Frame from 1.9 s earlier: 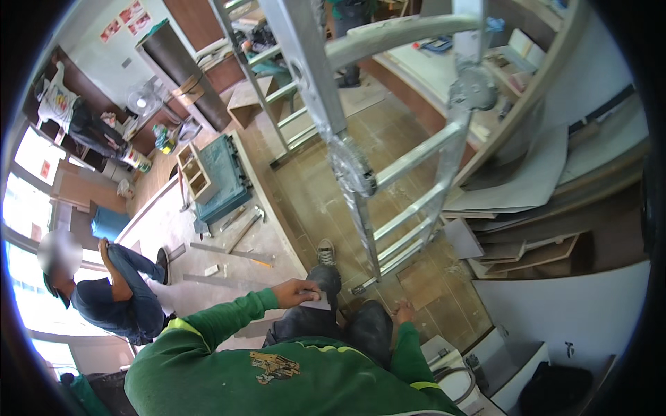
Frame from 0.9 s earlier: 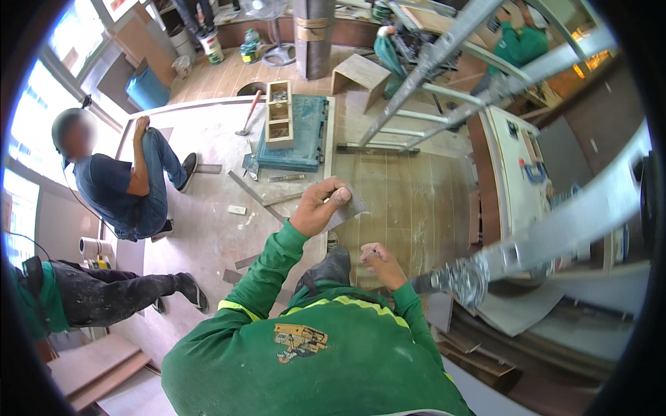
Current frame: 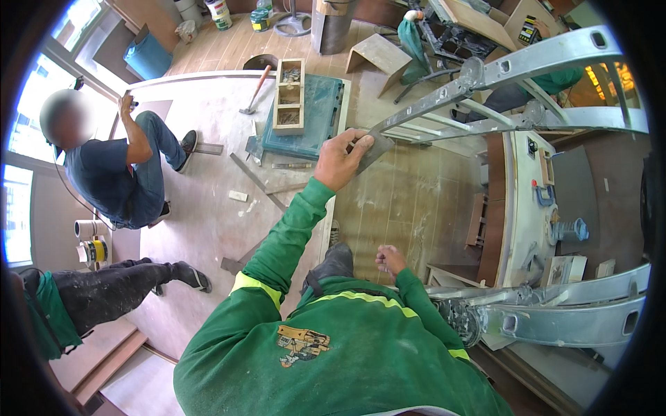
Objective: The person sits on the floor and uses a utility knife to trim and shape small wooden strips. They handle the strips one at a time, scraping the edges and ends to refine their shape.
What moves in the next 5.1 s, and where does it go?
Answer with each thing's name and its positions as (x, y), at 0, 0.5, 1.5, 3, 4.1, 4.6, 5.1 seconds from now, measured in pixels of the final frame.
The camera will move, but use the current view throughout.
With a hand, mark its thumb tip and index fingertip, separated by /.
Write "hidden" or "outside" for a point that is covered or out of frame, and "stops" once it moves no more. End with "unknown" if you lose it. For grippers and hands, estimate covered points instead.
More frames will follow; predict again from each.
long grey-brown laminate strip: (373, 149) (397, 159) (414, 295) (408, 243) (352, 124) (395, 104) (277, 95)
left hand: (370, 139)/(367, 137) (394, 150)/(388, 147) (411, 293)/(407, 281) (419, 222)/(418, 207) (345, 201)/(345, 200) (355, 208)/(355, 205) (307, 170)/(308, 165)
right hand: (380, 247)/(379, 250) (381, 279)/(386, 278) (373, 312)/(376, 310) (381, 308)/(380, 306) (388, 107)/(397, 106) (449, 111)/(455, 123) (486, 131)/(482, 126)

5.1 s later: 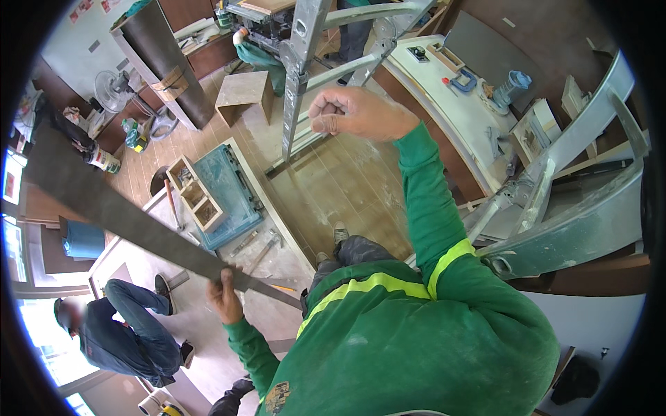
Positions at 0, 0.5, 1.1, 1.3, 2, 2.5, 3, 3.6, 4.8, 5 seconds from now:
long grey-brown laminate strip: (161, 239) (212, 166) (163, 270) (160, 294) (173, 290) (260, 326) (296, 340) (311, 314) (297, 221) (306, 223)
orange bottle with black cap: hidden hidden (454, 380) (454, 380) (454, 380) (454, 380) (454, 380) (460, 388) (308, 321) (292, 312)
left hand: (226, 272)/(225, 266) (247, 244)/(236, 239) (220, 282)/(210, 284) (217, 293)/(207, 295) (349, 298)/(354, 299) (380, 312)/(385, 312) (450, 390)/(463, 392) (467, 390)/(468, 393) (317, 322)/(311, 324) (300, 313)/(295, 315)
right hand: (315, 127)/(315, 119) (369, 186)/(372, 176) (252, 240)/(234, 241) (232, 243)/(222, 241) (226, 257)/(230, 255) (254, 279)/(251, 271) (285, 309)/(276, 300) (321, 300)/(310, 283) (324, 209)/(322, 200) (330, 209)/(327, 200)

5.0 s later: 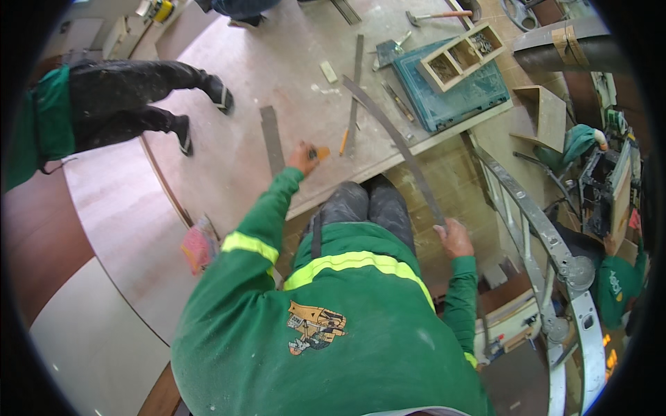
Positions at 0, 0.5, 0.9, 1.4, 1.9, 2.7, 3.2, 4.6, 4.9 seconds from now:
long grey-brown laminate strip: (427, 192) (408, 175) (389, 144) (381, 119) (380, 140) (371, 142) (377, 142) (394, 103) (393, 102)
orange bottle with black cap: (318, 153) (322, 104) (321, 95) (321, 95) (321, 95) (321, 95) (321, 95) (321, 85) (305, 72)
left hand: (315, 160)/(313, 153) (319, 110)/(317, 99) (293, 112)/(284, 89) (291, 98)/(280, 82) (285, 89)/(278, 72) (296, 71)/(291, 58) (315, 38)/(316, 28) (314, 47)/(316, 46) (311, 48)/(314, 47)
right hand: (438, 226)/(445, 221) (418, 202)/(426, 203) (396, 156)/(401, 157) (372, 132)/(387, 123) (361, 165)/(374, 163) (369, 159)/(382, 157) (372, 158)/(379, 155) (305, 101)/(326, 87) (306, 85)/(323, 70)

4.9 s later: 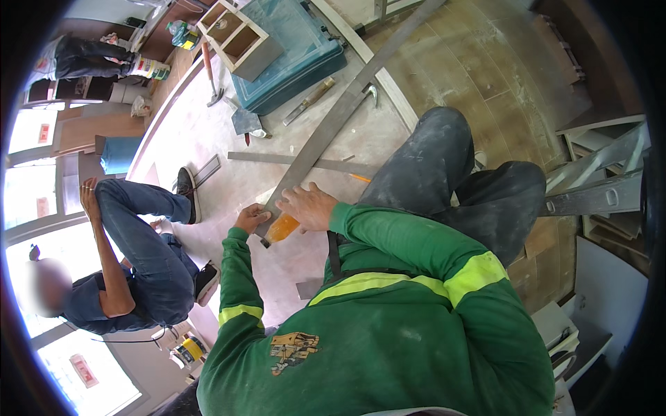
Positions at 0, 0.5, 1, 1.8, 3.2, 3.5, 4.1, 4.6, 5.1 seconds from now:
long grey-brown laminate strip: (341, 109) (343, 120) (343, 120) (360, 100) (415, 94) (425, 91) (454, 82) (447, 101) (401, 164)
orange bottle with black cap: (281, 229) (285, 233) (301, 226) (320, 211) stops
left hand: (268, 214)/(269, 211) (282, 257)/(269, 245) (293, 247)/(281, 240) (303, 243)/(298, 217) (411, 104)/(409, 93) (427, 95)/(426, 85) (452, 90)/(448, 80) (440, 110)/(439, 101) (421, 157)/(430, 139)
right hand: (304, 229)/(283, 203) (300, 219)/(292, 217) (354, 97)/(366, 80) (380, 92)/(375, 85) (429, 71)/(426, 79) (448, 76)/(443, 83) (465, 70)/(464, 78) (477, 99)/(469, 98) (467, 163)/(471, 158)

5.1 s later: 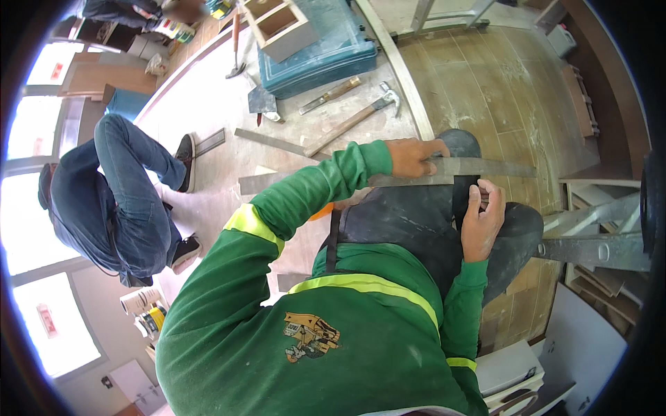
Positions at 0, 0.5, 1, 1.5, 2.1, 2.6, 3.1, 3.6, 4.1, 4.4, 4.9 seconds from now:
long grey-brown laminate strip: (411, 175) (422, 183) (438, 171) (424, 170) (424, 170) (424, 170) (440, 161) (439, 162) (443, 165) stops
wooden-handled chisel: (331, 95) (331, 95) (331, 95) (331, 95) (422, 81) (509, 177) (503, 173) (503, 171) (506, 173) (504, 173) (508, 181)
left hand: (433, 172)/(445, 157) (444, 182)/(452, 162) (437, 178)/(444, 155) (384, 121)/(380, 97) (415, 111)/(403, 93) (487, 176)/(487, 143) (435, 176)/(441, 149) (433, 178)/(438, 150) (437, 182)/(443, 152) (436, 181)/(440, 151) (444, 184)/(446, 151)
right hand: (477, 186)/(481, 182) (471, 174)/(472, 176) (460, 167)/(459, 166) (504, 188)/(503, 185) (456, 182)/(462, 169) (466, 171)/(458, 181) (478, 158)/(466, 177) (473, 157)/(463, 173) (479, 158)/(468, 173) (480, 158)/(468, 172) (485, 162)/(470, 173)

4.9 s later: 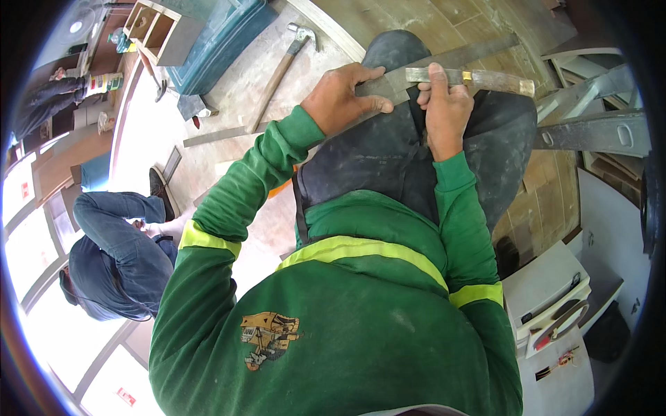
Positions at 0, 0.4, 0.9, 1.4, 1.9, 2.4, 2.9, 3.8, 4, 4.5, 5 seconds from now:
wooden-handled chisel: (469, 78) (459, 79) (457, 83) (460, 78) (456, 74) (455, 71) (448, 66) (461, 69) (459, 70) (467, 72) (467, 73)
left hand: (388, 110)/(379, 71) (388, 110)/(376, 73) (386, 110)/(374, 72) (387, 109)/(375, 70) (388, 108)/(372, 72) (391, 109)/(372, 71) (388, 110)/(368, 71) stops
right hand: (432, 65)/(421, 84) (426, 68)/(417, 87) (423, 70)/(412, 92) (427, 65)/(417, 89) (422, 64)/(413, 89) (421, 65)/(413, 88) (415, 62)/(409, 84) (420, 61)/(412, 83) (421, 62)/(412, 85) (425, 63)/(417, 89) (427, 63)/(419, 88)

